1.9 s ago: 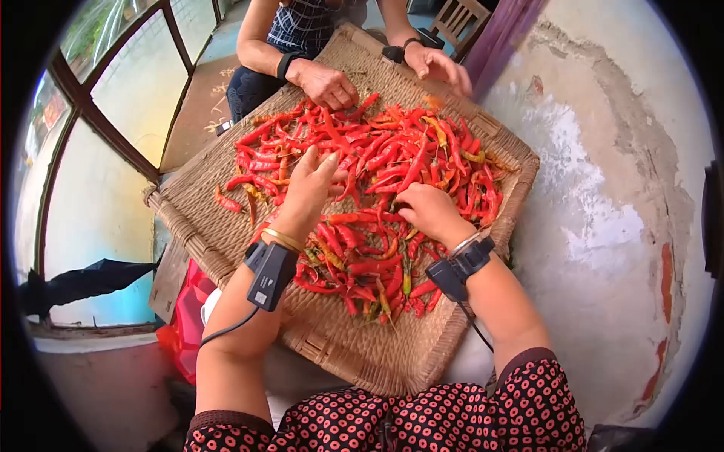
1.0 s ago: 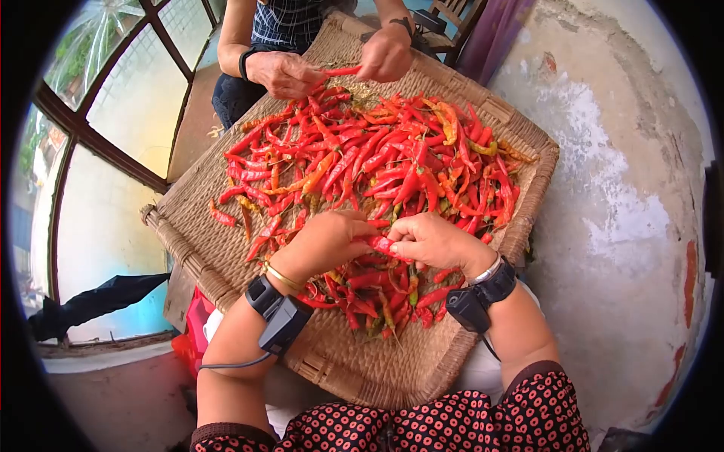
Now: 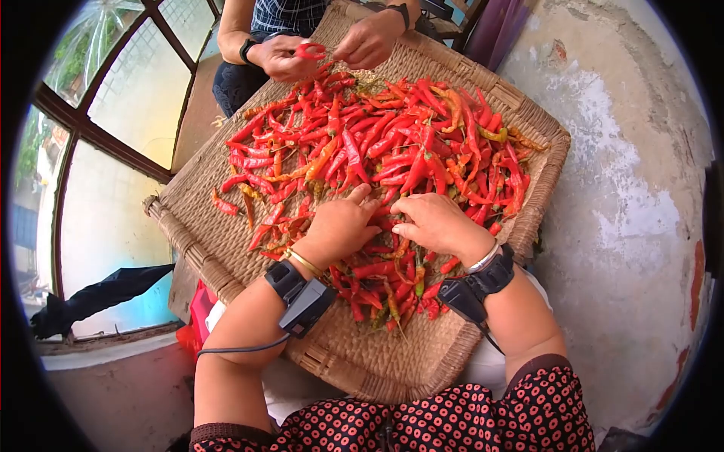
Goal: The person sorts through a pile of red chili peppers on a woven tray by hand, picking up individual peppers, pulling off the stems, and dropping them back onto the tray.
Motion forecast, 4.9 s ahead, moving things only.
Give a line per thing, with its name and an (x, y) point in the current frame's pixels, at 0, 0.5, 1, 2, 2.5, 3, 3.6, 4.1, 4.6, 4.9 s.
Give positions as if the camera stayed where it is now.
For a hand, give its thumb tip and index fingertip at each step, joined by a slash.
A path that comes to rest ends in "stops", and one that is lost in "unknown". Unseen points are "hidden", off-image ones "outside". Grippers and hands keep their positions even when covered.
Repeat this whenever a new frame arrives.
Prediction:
red chili pepper: hidden hidden hidden hidden (385, 217) (390, 207) (396, 196) (353, 173) hidden hidden
left hand: (373, 229)/(375, 203) (374, 245)/(388, 226) (351, 215)/(350, 197) (359, 203)/(358, 181) (377, 221)/(380, 173) (368, 242)/(367, 234) (384, 217)/(385, 199) (349, 194)/(350, 197) (357, 259)/(359, 247) (357, 286)/(363, 262)
right hand: (397, 229)/(399, 214) (395, 224)/(393, 207) (400, 226)/(406, 215) (426, 197)/(416, 183) (393, 232)/(388, 217) (413, 186)/(411, 191) (408, 189)/(401, 192) (412, 187)/(407, 191) (396, 257)/(390, 241) (401, 280)/(393, 262)

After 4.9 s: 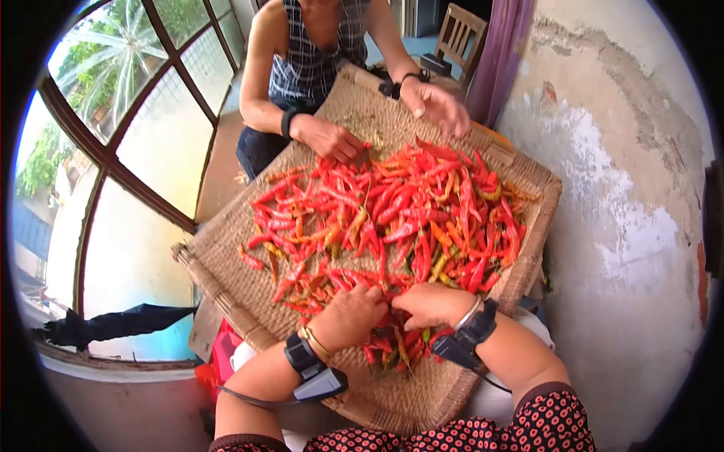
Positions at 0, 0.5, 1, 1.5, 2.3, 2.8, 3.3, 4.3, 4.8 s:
left hand: (369, 333)/(374, 312) (379, 300)/(390, 275) (383, 268)/(386, 275) (374, 303)/(380, 286) (391, 281)/(389, 258) (391, 297)/(398, 284) (397, 301)/(401, 297) (371, 306)/(374, 291) (375, 284)/(369, 280)
right hand: (408, 327)/(401, 312) (403, 280)/(406, 282) (417, 243)/(412, 244) (400, 312)/(392, 294) (399, 297)/(395, 291) (399, 288)/(394, 287) (404, 278)/(399, 279) (401, 306)/(394, 285) (403, 283)/(401, 272)

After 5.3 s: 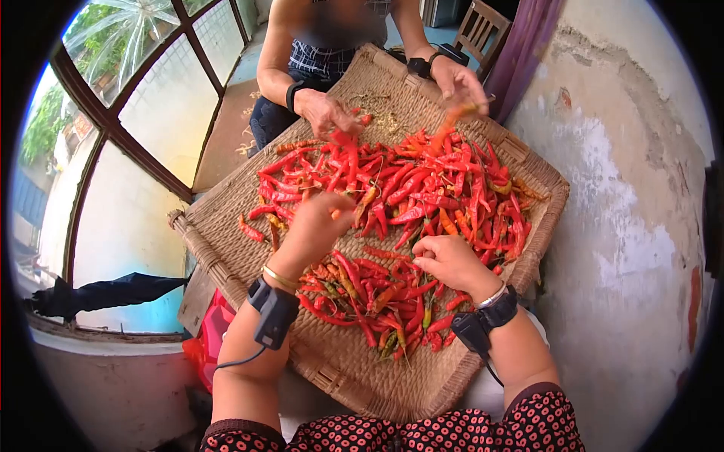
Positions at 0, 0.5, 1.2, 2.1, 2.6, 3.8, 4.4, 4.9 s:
left hand: (353, 217)/(352, 203) (356, 304)/(372, 273) (383, 269)/(390, 238) (407, 265)/(408, 250) (360, 194)/(362, 169) (383, 257)/(381, 248) (364, 210)/(367, 203) (369, 287)/(379, 270)
right hand: (418, 259)/(419, 251) (457, 219)/(469, 185) (426, 247)/(430, 242) (411, 250)/(406, 243) (419, 238)/(415, 223) (406, 257)/(402, 243) (405, 260)/(403, 249) (407, 308)/(397, 290)

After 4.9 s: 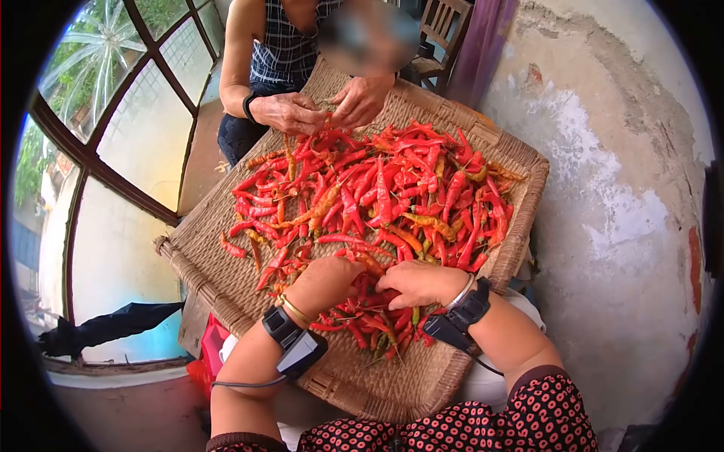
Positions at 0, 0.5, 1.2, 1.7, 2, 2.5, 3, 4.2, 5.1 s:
left hand: (352, 290)/(360, 271) (347, 245)/(341, 246) (362, 257)/(362, 243) (359, 235)/(365, 235) (356, 241)/(356, 248) (358, 233)/(362, 223) (374, 274)/(379, 251) (365, 291)/(370, 275) (292, 202)/(296, 213)
right hand: (393, 306)/(381, 289) (410, 305)/(407, 297) (389, 242)/(383, 220) (371, 276)/(365, 254) (387, 253)/(384, 236) (405, 243)/(407, 234) (399, 268)/(401, 258) (397, 280)/(400, 277) (394, 254)/(392, 252)

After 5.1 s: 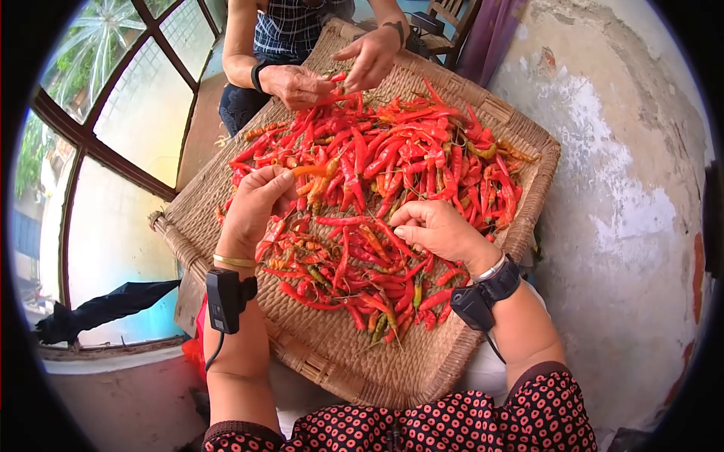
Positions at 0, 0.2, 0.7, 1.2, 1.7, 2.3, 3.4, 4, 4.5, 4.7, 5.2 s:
slender orange chili pepper: (310, 171) (304, 150) (319, 146) stops
left hand: (289, 172)/(293, 184) (291, 161)/(297, 169) (330, 204)/(330, 193) (373, 253)/(374, 248) (362, 233)/(362, 217) (356, 224)/(359, 216) (380, 272)/(386, 261) (337, 232)/(335, 226) (375, 294)/(373, 287) (373, 277)/(369, 275) (304, 166)/(308, 157)
right hand: (397, 231)/(396, 229) (395, 235)/(394, 230) (389, 242)/(391, 234) (388, 218)/(381, 212) (396, 208)/(397, 213) (393, 261)/(389, 252) (407, 271)/(412, 261) (409, 231)/(414, 224) (395, 246)/(399, 239) (387, 255)/(389, 244) (392, 236)/(395, 227)

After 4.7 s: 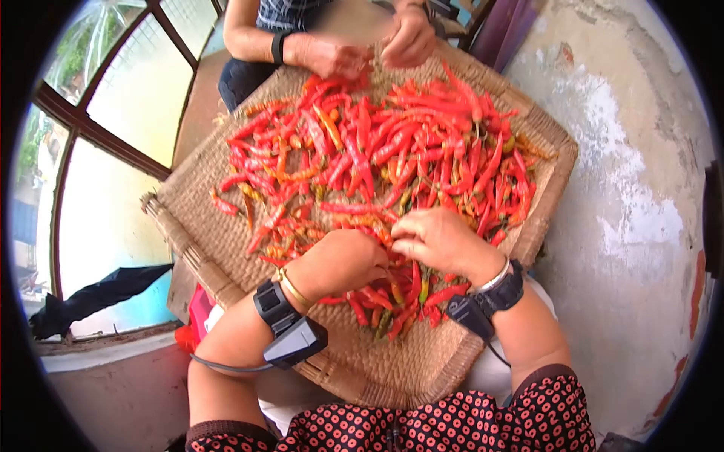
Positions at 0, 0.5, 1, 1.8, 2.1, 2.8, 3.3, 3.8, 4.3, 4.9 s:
left hand: (381, 271)/(376, 269) (311, 147)/(315, 137) (359, 228)/(369, 215) (382, 210)/(385, 203) (309, 139)/(315, 135) (316, 149)/(316, 133) (374, 236)/(381, 219) (344, 184)/(338, 178) (394, 229)/(392, 209) (365, 187)/(374, 182)
right hand: (398, 248)/(400, 236) (405, 229)/(408, 218) (403, 231)/(406, 218) (393, 244)/(393, 229) (400, 229)/(402, 221) (400, 232)/(403, 225) (405, 227)/(410, 222) (410, 242)/(421, 235) (406, 231)/(409, 225) (455, 201)/(459, 193)

